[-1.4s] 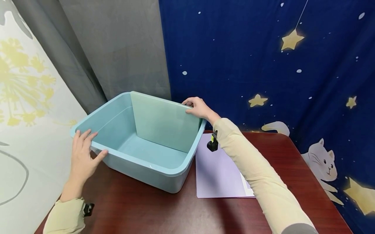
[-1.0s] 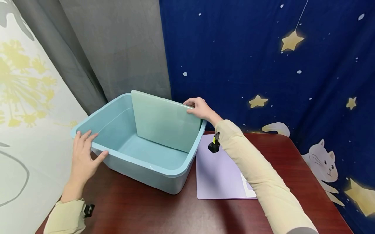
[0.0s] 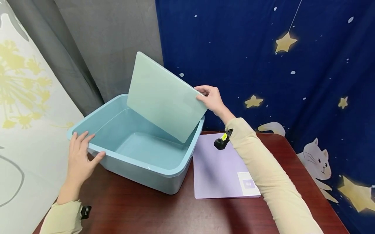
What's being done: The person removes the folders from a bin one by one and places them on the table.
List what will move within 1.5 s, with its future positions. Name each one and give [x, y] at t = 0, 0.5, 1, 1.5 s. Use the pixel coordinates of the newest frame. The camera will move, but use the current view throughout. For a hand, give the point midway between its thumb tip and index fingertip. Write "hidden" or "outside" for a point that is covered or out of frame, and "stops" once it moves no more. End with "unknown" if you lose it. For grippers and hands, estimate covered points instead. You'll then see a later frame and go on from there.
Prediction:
pale green folder: [166, 99] [166, 89] [167, 76] hidden
right hand: [192, 92] [200, 90] [209, 87] unknown

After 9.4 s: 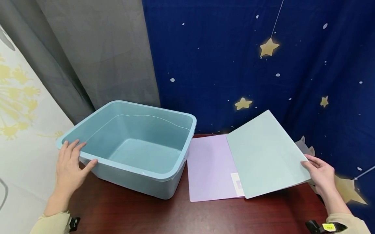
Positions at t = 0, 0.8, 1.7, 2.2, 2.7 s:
pale green folder: [267, 157] [267, 160] [267, 163] [266, 165] hidden
right hand: [299, 159] [303, 163] [302, 167] [302, 170] unknown

